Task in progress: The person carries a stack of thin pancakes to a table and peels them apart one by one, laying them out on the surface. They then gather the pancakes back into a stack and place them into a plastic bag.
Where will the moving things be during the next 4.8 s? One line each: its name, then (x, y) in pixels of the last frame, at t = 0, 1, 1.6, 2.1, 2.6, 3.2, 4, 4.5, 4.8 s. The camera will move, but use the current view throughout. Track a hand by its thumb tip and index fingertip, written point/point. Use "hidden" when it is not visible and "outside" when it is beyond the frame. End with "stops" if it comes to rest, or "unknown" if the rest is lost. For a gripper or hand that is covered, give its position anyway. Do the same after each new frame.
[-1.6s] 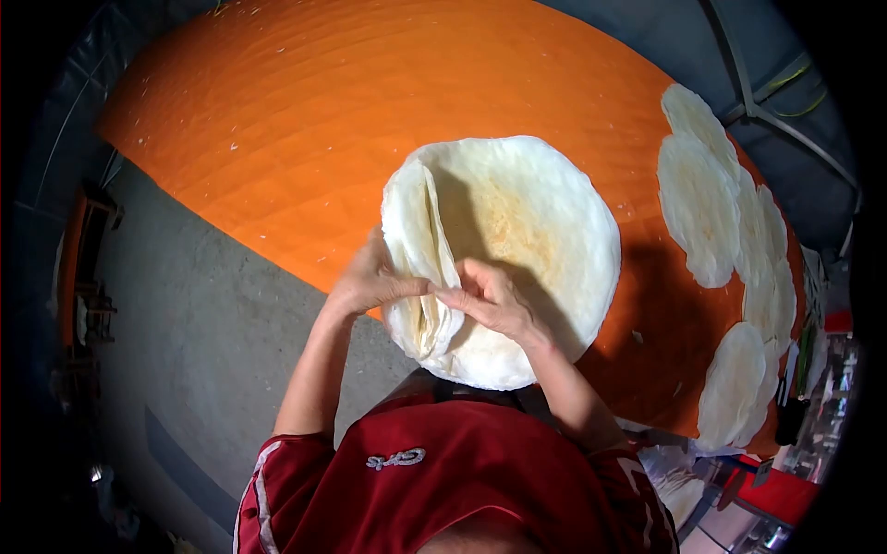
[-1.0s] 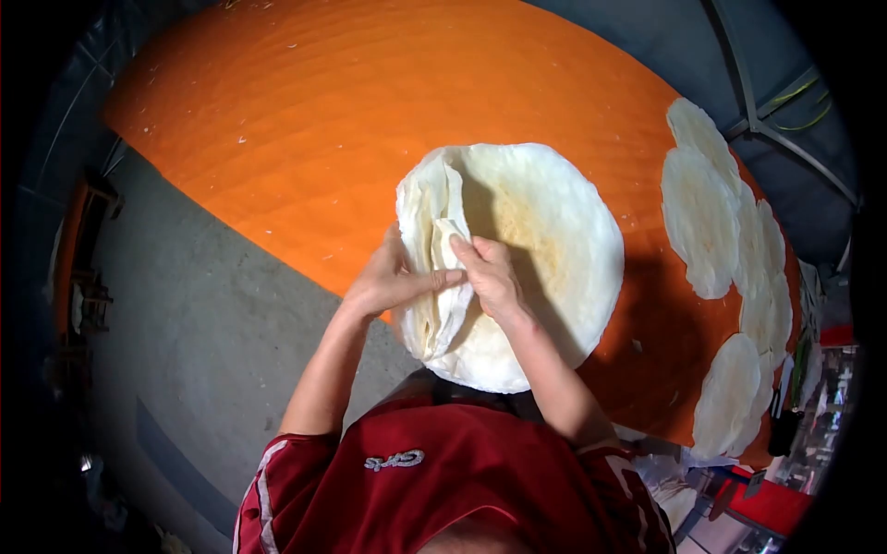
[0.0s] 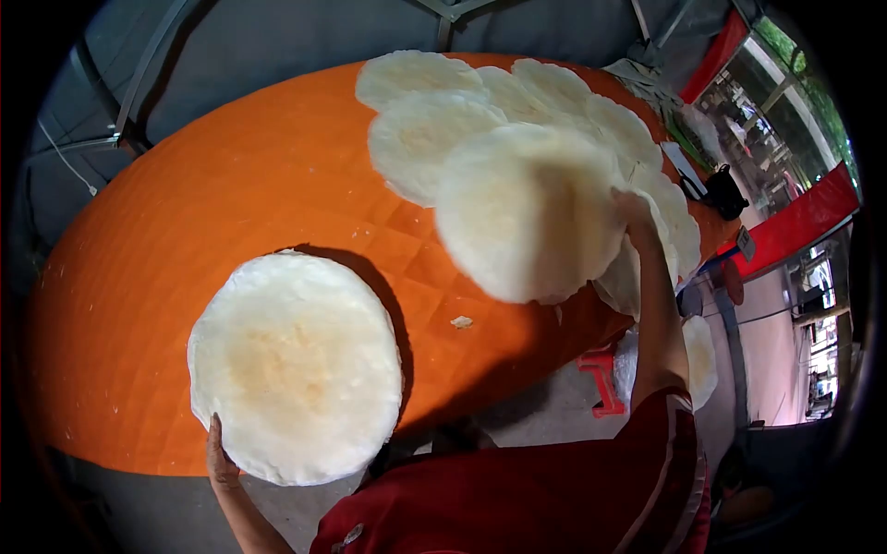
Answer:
stack of thin pancakes: (295, 367) (265, 392) (262, 392) (269, 386) (269, 379) (248, 404) (245, 395) (186, 403) (204, 398)
thin round pancake: (529, 212) (401, 303) (401, 303) (401, 303) hidden hidden hidden hidden hidden
thin round pancake: (295, 367) (278, 377) (274, 377) (274, 378) (428, 298) (470, 323) (470, 323) hidden hidden
thin round pancake: hidden hidden hidden hidden (272, 377) (258, 392) (255, 380) (324, 273) (355, 280)
thin round pancake: hidden hidden hidden hidden hidden hidden hidden (154, 412) (180, 403)
left hand: (212, 419)/(225, 409) (218, 438)/(213, 414) (214, 426)/(215, 413) (216, 429)/(217, 414) (190, 425)/(192, 411) (212, 451)/(203, 427) (210, 444)/(207, 433) (127, 413)/(127, 404) (159, 454)/(152, 448)
right hand: (614, 191)/(611, 197) (245, 441)/(238, 393) (223, 443)/(234, 420) (228, 434)/(233, 428) (548, 258)/(531, 246) (246, 472)/(230, 402) (224, 441)/(222, 429) (359, 177)/(359, 159) (383, 263)/(386, 250)

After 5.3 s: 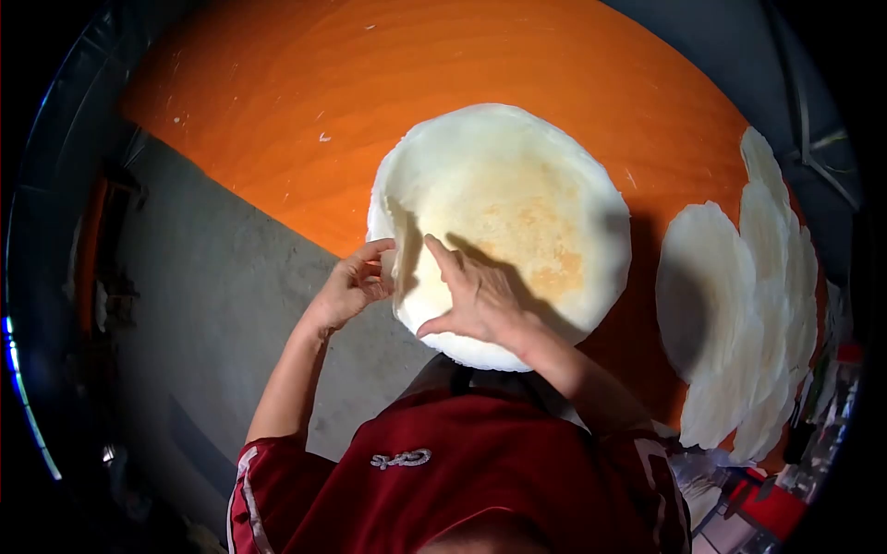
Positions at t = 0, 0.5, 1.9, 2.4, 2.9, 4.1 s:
stack of thin pancakes: (499, 237) (480, 237) (513, 234) (508, 231) (517, 244) (503, 240)
thin round pancake: (502, 235) (481, 235) (546, 218) (730, 169) (714, 190) (714, 190)
left hand: (390, 290)/(393, 248) (405, 300)/(396, 262) (409, 294)/(403, 269) (400, 324)/(399, 292) (435, 297)/(414, 279) (470, 320)/(424, 274)
right hand: (433, 327)/(438, 232) (434, 331)/(436, 266) (498, 246)/(500, 244) (792, 194)/(792, 194) (505, 350)/(489, 250) (481, 329)/(489, 321)

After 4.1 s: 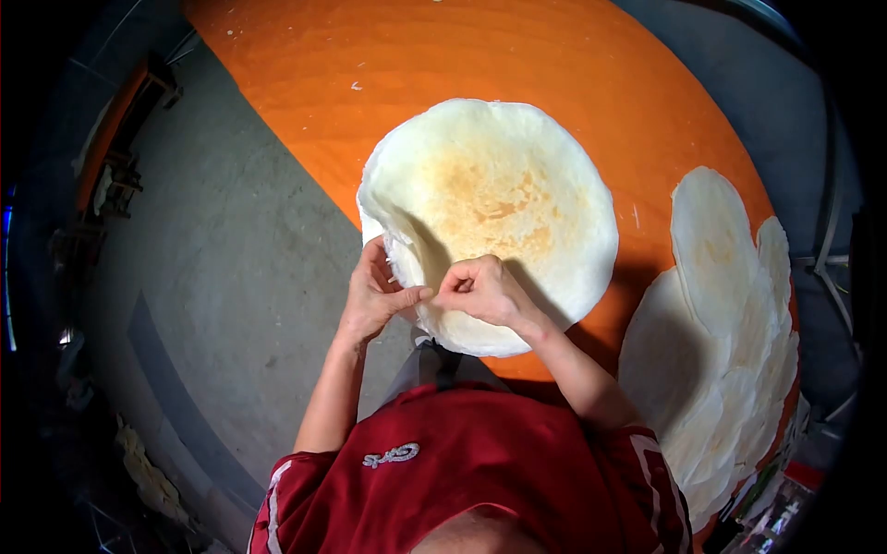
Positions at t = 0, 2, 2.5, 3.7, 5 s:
stack of thin pancakes: (488, 227) (524, 221) (504, 217) (502, 223) (476, 208)
thin round pancake: (493, 224) (713, 252) (713, 252) (713, 252) hidden
thin round pancake: hidden (483, 225) (482, 225) (691, 140) (691, 140)
thin round pancake: hidden hidden hidden (499, 223) (476, 201)
left hand: (431, 291)/(403, 235) (355, 226)/(417, 230) (426, 262)/(406, 242) (395, 294)/(402, 275) (414, 283)/(417, 264)
right hand: (440, 305)/(451, 300) (522, 261)/(528, 226) (460, 311)/(459, 269) (637, 210)/(641, 189) (452, 303)/(457, 273)

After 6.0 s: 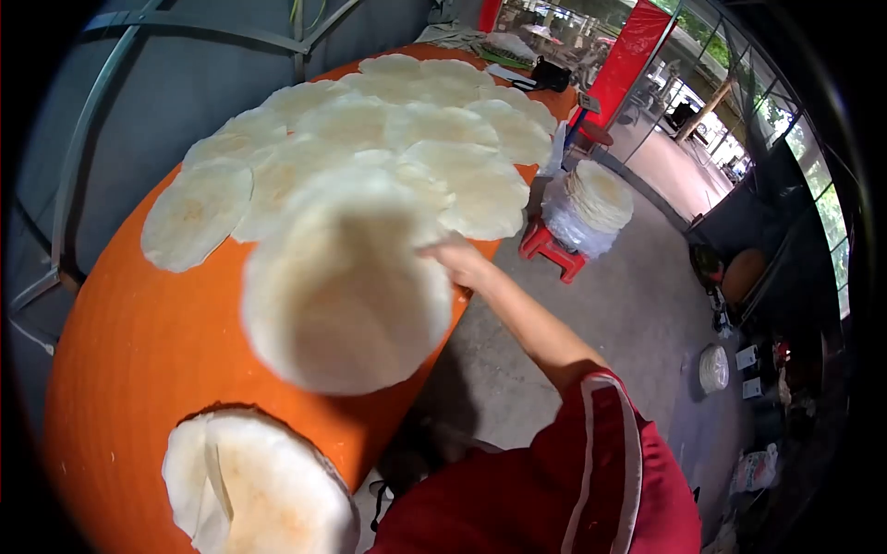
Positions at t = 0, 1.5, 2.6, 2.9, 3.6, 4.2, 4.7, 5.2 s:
stack of thin pancakes: (259, 492) (241, 549) (233, 527) (233, 523) (231, 524) outside stops
thin round pancake: (346, 280) (347, 333) stops
thin round pancake: (263, 492) outside (177, 386) (220, 355) (233, 282) (170, 380) stops
thin round pancake: hidden hidden (246, 514) (247, 516) (248, 527) (223, 532) stops
left hand: (243, 546)/(229, 526) outside outside outside outside outside outside outside
right hand: (415, 246)/(413, 243) outside (134, 261)/(139, 261) (161, 246)/(165, 242) (277, 206)/(284, 195) outside outside outside

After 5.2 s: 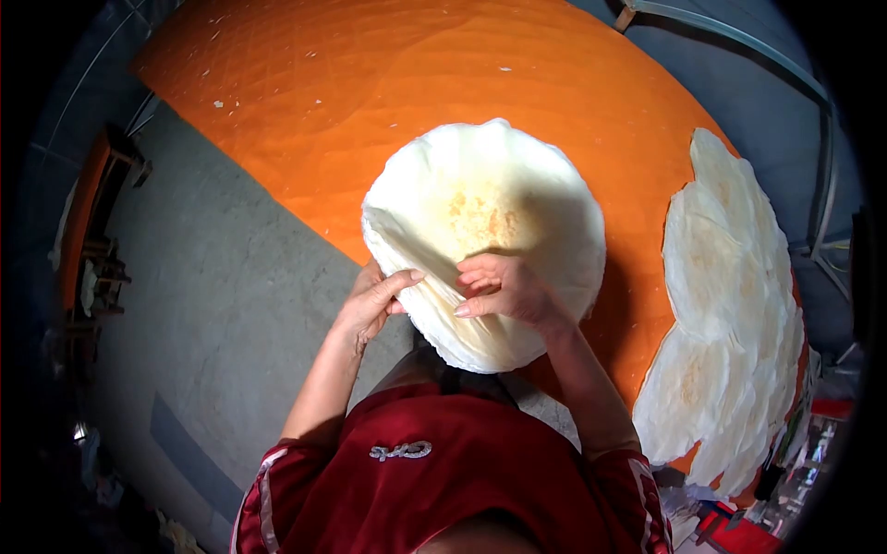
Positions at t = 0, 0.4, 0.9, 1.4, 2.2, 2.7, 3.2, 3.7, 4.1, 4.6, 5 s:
stack of thin pancakes: (484, 247) (484, 246) (464, 231) (452, 216) (432, 211) (447, 209) (447, 217) (451, 200) (439, 202) (439, 204) (442, 221)
thin round pancake: (489, 238) (493, 237) (569, 168) (651, 322) stops
thin round pancake: hidden hidden (469, 229) (457, 214) (436, 201) (455, 201) (646, 170) (648, 185) (648, 185) (648, 185) hidden
thin round pancake: hidden hidden hidden hidden hidden hidden (467, 201) (462, 155) (433, 163) (431, 168) (592, 65)
left hand: (417, 274)/(409, 251) (406, 281)/(407, 256) (384, 221)/(383, 206) (326, 251)/(346, 227) (376, 237)/(368, 203) (371, 243)/(361, 215) (345, 263)/(342, 240) (399, 225)/(369, 200) (394, 227)/(363, 205) (377, 232)/(357, 211) (353, 262)/(348, 239)
right hand: (463, 311)/(461, 270) (467, 292)/(467, 262) (646, 170)/(631, 161) (674, 391)/(692, 395) (388, 287)/(416, 204) (396, 256)/(401, 242) (719, 192)/(717, 189) (406, 272)/(422, 179) (394, 264)/(399, 217) (402, 245)/(396, 243) (626, 38)/(614, 32)

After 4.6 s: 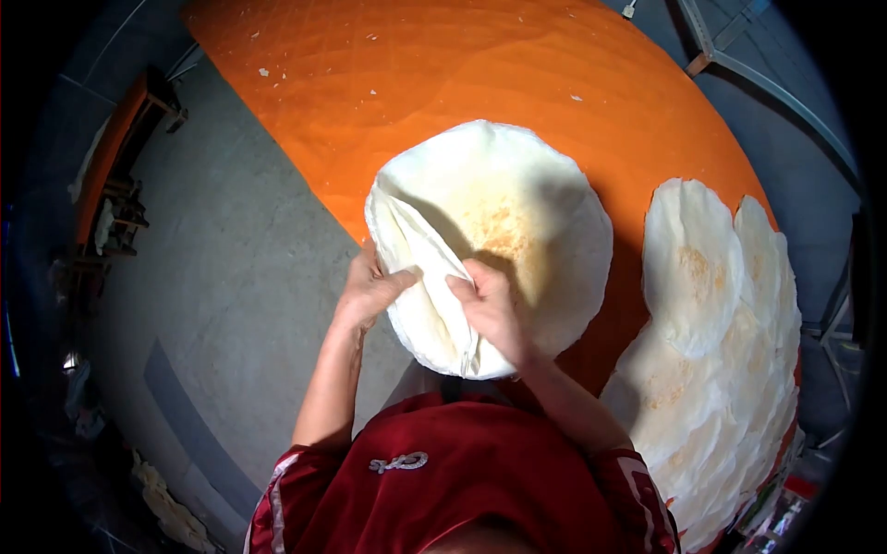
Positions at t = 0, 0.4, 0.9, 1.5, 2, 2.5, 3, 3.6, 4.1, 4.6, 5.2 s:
stack of thin pancakes: (489, 249) (484, 254) (498, 249) (485, 240) (488, 240) (488, 238) (475, 183) (433, 148) (408, 147) (396, 133) (393, 127)
thin round pancake: (503, 244) (691, 158) (705, 265) (690, 252) (690, 252) (690, 252) hidden hidden hidden hidden hidden
thin round pancake: hidden (467, 256) (472, 253) (482, 248) (505, 242) (506, 241) (624, 188) (660, 211) stops
thin round pancake: hidden hidden hidden hidden hidden hidden (475, 183) (434, 146) (415, 146) (483, 193) (598, 299)
left hand: (421, 269)/(401, 235) (386, 283)/(384, 256) (385, 272)/(386, 261) (385, 289)/(388, 253) (427, 275)/(405, 239) (428, 272)/(403, 238) (390, 130)/(390, 104) (333, 156)/(349, 129) (334, 160)/(345, 144) (358, 130)/(361, 121) (284, 98)/(313, 89)
right hand: (444, 286)/(438, 282) (724, 126)/(712, 112) (739, 220)/(738, 223) (450, 157)/(462, 92) (427, 301)/(448, 207) (445, 292)/(445, 253) (714, 162)/(698, 132) (496, 190)/(533, 144) (334, 187)/(347, 177) (464, 166)/(472, 158) (591, 305)/(615, 315)

